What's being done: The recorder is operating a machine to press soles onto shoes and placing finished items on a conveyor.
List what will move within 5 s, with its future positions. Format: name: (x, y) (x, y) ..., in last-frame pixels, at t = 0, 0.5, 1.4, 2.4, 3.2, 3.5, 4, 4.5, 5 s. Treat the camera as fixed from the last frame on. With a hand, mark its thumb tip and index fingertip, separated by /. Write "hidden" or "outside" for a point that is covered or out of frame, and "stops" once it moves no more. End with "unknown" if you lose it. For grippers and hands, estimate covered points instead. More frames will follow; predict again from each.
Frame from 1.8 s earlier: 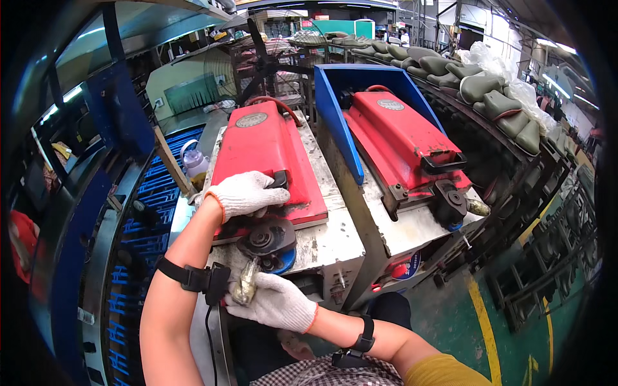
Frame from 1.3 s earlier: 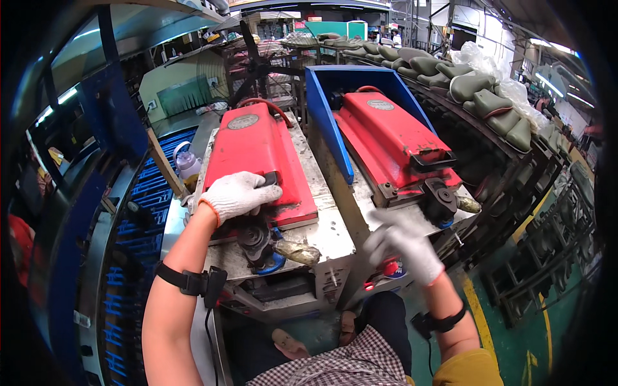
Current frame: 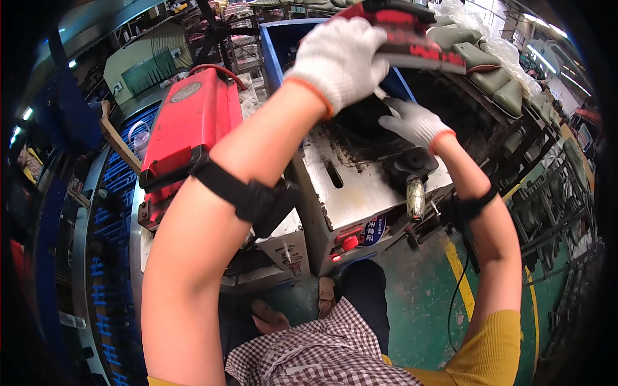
red press lid with black handle: (406, 39) (411, 21) (354, 30) stops
black shoe on green last: (362, 118) (363, 104) (194, 307) (133, 328) (94, 278) (99, 281) stops
left hand: (381, 66)/(376, 32) (373, 13)/outside (171, 324)/(149, 250) (143, 342)/(156, 311) (112, 281)/(95, 284) (152, 312)/(142, 301) (165, 340)/(153, 335) (162, 341)/(152, 336) (115, 385)/outside
right hand: (382, 121)/(389, 99) (376, 81)/(376, 94) (301, 290)/(267, 281) (184, 323)/(185, 303) (238, 220)/(223, 208) (238, 212)/(224, 200) (236, 210)/(230, 189) (235, 212)/(226, 190) (234, 228)/(226, 203)

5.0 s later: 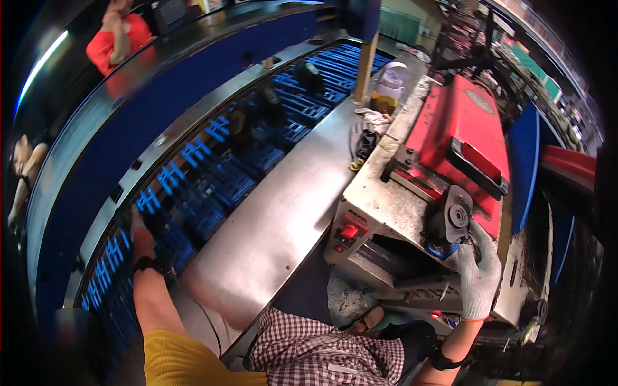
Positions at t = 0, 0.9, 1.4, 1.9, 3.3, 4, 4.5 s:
red press lid with black handle: (570, 169) (570, 169) (588, 185) (583, 190) (550, 223) stops
cam latch with taped lever: (464, 230) (464, 230) (464, 230) (464, 230) (464, 230) (464, 230) (462, 248)
black shoe on green last: (130, 207) (466, 274) (563, 257) (548, 240) hidden hidden hidden
left hand: (130, 203)/(142, 214) (347, 316)/(381, 238) unknown
right hand: (465, 250)/(474, 227) (414, 344)/(455, 249) (569, 251)/(571, 236) (542, 230)/(549, 221) (533, 345)/(540, 341) (497, 264)/(510, 245) (468, 244)/(459, 225)

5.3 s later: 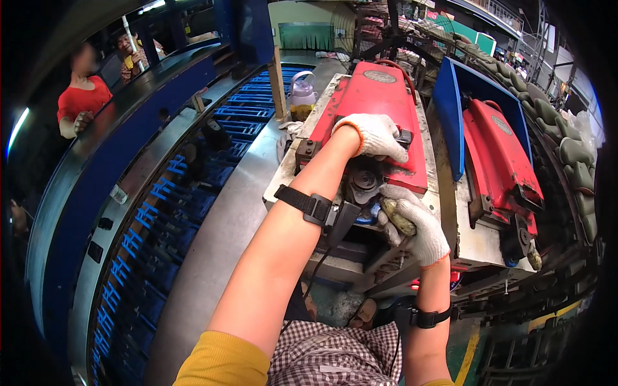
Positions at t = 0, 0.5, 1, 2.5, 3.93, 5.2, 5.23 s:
red press lid with black handle: (375, 111) (375, 111) (375, 111) (375, 111) (370, 111) (386, 61) (386, 61)
cam latch with taped lever: (396, 214) (397, 216) (400, 202) (409, 202) (375, 230) (332, 210) (332, 210)
black shoe on green last: hidden hidden hidden hidden hidden (363, 122) (350, 119)
left hand: (405, 161)/(383, 156) (406, 161)/(388, 145) (407, 154)/(391, 133) (413, 150)/(399, 131) (407, 162)/(385, 148) (353, 126)/(336, 84) (345, 128)/(330, 94)
right hand: (403, 201)/(384, 190) (404, 200)/(387, 188) (408, 185)/(393, 172) (418, 187)/(403, 176) (377, 207)/(363, 197) (358, 129)/(375, 108) (362, 120)/(375, 105)

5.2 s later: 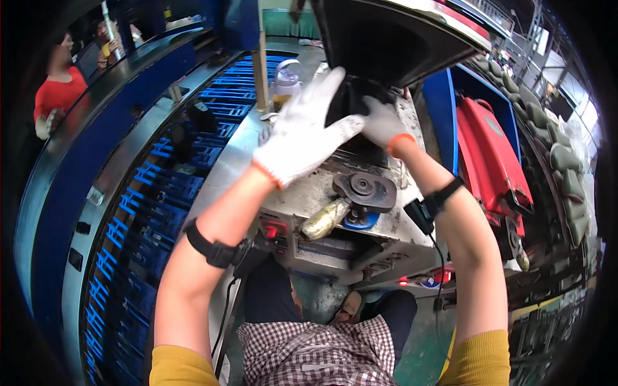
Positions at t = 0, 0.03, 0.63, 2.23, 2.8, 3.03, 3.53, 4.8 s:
red press lid with black handle: (396, 34) (396, 34) (396, 34) (396, 34) (396, 34) (396, 34) (396, 34) (416, 37)
black shoe on green last: (355, 114) (344, 111) (203, 153) (193, 126) (193, 126) (193, 126) (193, 126) hidden
black shoe on green last: hidden hidden (100, 287) (125, 280) (187, 255) (194, 258) (243, 185) (372, 106)
left hand: (355, 123)/(336, 74) (345, 125)/(328, 85) (204, 145)/(215, 143) (112, 286)/(114, 280) (159, 289)/(178, 265) (163, 292)/(175, 271) (189, 238)/(221, 199) outside
right hand: (351, 121)/(369, 99) (357, 113)/(371, 97) (415, 192)/(422, 161) (336, 233)/(342, 225) (340, 223)/(348, 216) (337, 223)/(345, 216) (330, 277)/(314, 229) (377, 123)/(392, 107)

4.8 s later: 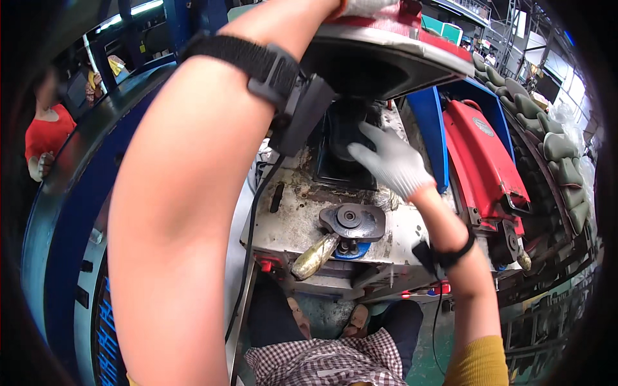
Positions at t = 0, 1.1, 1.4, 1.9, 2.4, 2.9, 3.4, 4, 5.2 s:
red press lid with black handle: (386, 53) (352, 130) (342, 129) stops
red press lid with black handle: (483, 159) (483, 159) (483, 159) (480, 159) (527, 125) (530, 105) (473, 95) stops
cam latch with taped lever: (522, 258) (522, 258) (515, 248) (502, 262) (506, 268) stops
black shoe on green last: hidden hidden hidden hidden (483, 186) (483, 174) (461, 235) (167, 273) (147, 215)
left hand: (398, 7)/outside (379, 180)/(357, 175) (395, 152)/(384, 132) (470, 231)/(481, 209) (529, 153)/(532, 128) (530, 104)/(531, 75) (453, 305)/(447, 257) (161, 273)/(168, 262) (220, 287)/(202, 266)
right hand: (355, 148)/(369, 126) (431, 260)/(401, 243) (519, 236)/(524, 225) (497, 276)/(508, 263) (492, 196)/(500, 171) (501, 163)/(495, 170) (507, 281)/(476, 235) (393, 226)/(389, 212) (401, 225)/(396, 216)

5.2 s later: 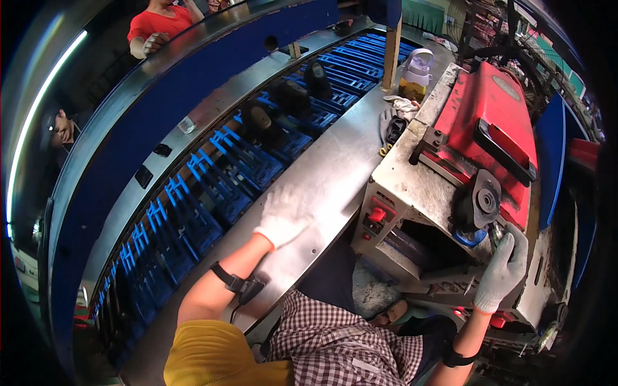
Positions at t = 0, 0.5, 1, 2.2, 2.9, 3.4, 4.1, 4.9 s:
black shoe on green last: hidden hidden hidden (151, 216) (165, 201) (169, 207) (541, 348) (574, 241)
left hand: (306, 218)/(298, 190) (308, 217)/(300, 194) (308, 215)/(301, 196) (306, 218)/(300, 197) (160, 186)/(167, 213) (163, 185)/(172, 185) (379, 335)/(415, 244) unknown
right hand: (510, 236)/(509, 226) (504, 229)/(504, 220) (501, 224)/(502, 216) (487, 221)/(491, 193) (502, 228)/(503, 202) (491, 221)/(494, 197) (486, 369)/(495, 265) (564, 235)/(574, 222)

